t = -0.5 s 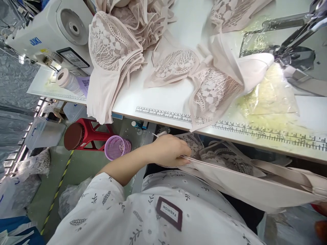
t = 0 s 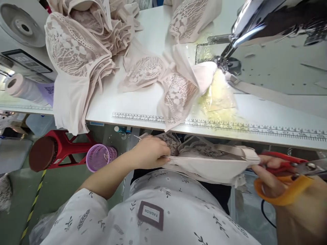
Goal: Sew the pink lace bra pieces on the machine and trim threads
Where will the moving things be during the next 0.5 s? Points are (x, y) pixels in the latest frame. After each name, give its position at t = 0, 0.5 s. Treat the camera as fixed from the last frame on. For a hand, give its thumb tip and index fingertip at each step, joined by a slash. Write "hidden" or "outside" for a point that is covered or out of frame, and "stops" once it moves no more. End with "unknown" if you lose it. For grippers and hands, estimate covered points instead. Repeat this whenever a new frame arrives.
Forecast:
pink lace bra with straps: (207, 165) (181, 161)
left hand: (168, 158)/(162, 159) (175, 163)/(169, 163)

